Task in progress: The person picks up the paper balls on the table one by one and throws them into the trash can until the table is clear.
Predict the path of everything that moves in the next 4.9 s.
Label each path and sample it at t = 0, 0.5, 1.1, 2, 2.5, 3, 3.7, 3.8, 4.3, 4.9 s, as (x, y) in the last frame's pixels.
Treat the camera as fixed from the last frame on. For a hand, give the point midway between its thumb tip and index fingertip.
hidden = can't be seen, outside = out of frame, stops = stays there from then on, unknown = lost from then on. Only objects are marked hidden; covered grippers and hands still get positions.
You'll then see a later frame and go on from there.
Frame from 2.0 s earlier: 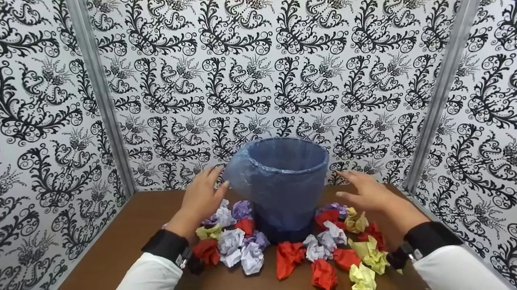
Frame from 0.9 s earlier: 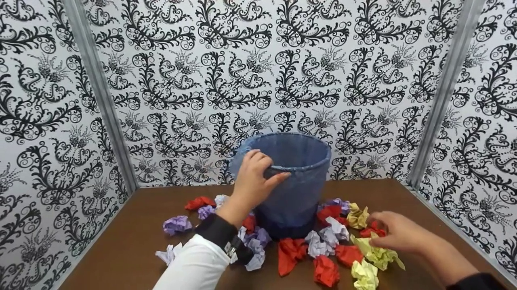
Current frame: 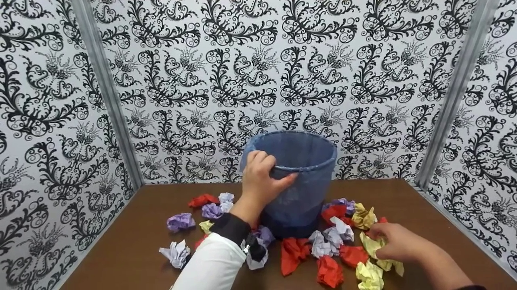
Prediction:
light yellow paper ball: (378, 252) (381, 249) (387, 240) (395, 227) (400, 204) (384, 147) (325, 130) (319, 132) (297, 144) (292, 149)
right hand: (379, 250) (384, 248) (388, 241) (394, 226) (399, 204) (384, 147) (324, 129) (318, 132) (298, 147) (295, 154)

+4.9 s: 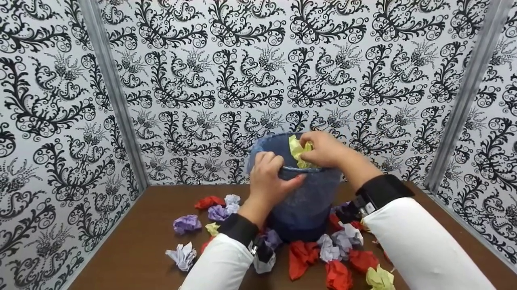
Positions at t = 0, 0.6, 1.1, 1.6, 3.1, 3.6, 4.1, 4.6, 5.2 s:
light yellow paper ball: (301, 151) (310, 219) stops
right hand: (303, 155) (311, 152) (337, 151) (367, 171) (386, 233) (385, 240) (385, 244) (388, 245) (390, 245)

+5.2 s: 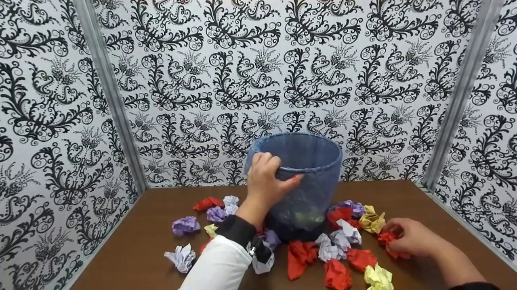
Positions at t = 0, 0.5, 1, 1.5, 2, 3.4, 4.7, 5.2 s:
red paper ball: (390, 243) (394, 244) (398, 239) (401, 232) (401, 227) (401, 196) (352, 129) (331, 131)
right hand: (388, 244) (392, 242) (397, 238) (401, 231) (400, 225) (400, 193) (351, 125) (331, 129)

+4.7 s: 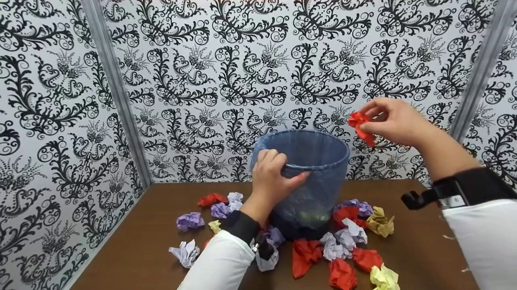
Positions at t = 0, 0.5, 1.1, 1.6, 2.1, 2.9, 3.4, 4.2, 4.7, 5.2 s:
red paper ball: (361, 127) (339, 129) (314, 144) (306, 155) (311, 159) (308, 219) stops
right hand: (360, 123) (339, 127) (313, 144) (308, 157) (311, 156) (355, 146) (367, 181) (367, 218) (370, 224) (372, 229)

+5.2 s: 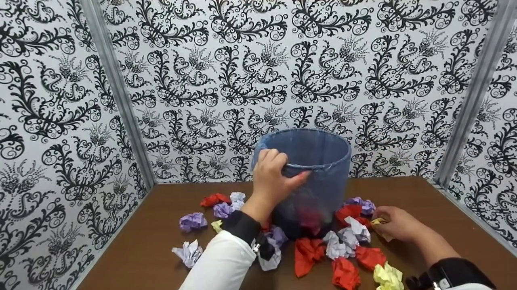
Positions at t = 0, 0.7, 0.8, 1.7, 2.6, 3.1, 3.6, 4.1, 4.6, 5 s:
dark yellow paper ball: (381, 227) (384, 226) (384, 226) (386, 171) (341, 129) (318, 139) (316, 141) (317, 143) hidden hidden
right hand: (375, 227) (377, 226) (378, 225) (382, 172) (337, 129) (316, 138) (314, 140) (313, 142) (315, 142) (328, 137)

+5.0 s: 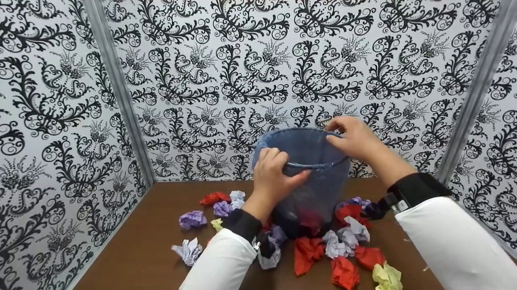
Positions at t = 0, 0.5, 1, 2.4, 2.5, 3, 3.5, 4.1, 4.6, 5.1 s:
purple paper ball: (362, 205) (362, 205) (362, 205) (362, 205) (360, 204) (365, 206) (366, 206) (365, 184) (362, 154) (351, 134)
right hand: (329, 137) (356, 135) (365, 161) (358, 207) (359, 210) (368, 215) (370, 214) (369, 191) (364, 160) (352, 142)

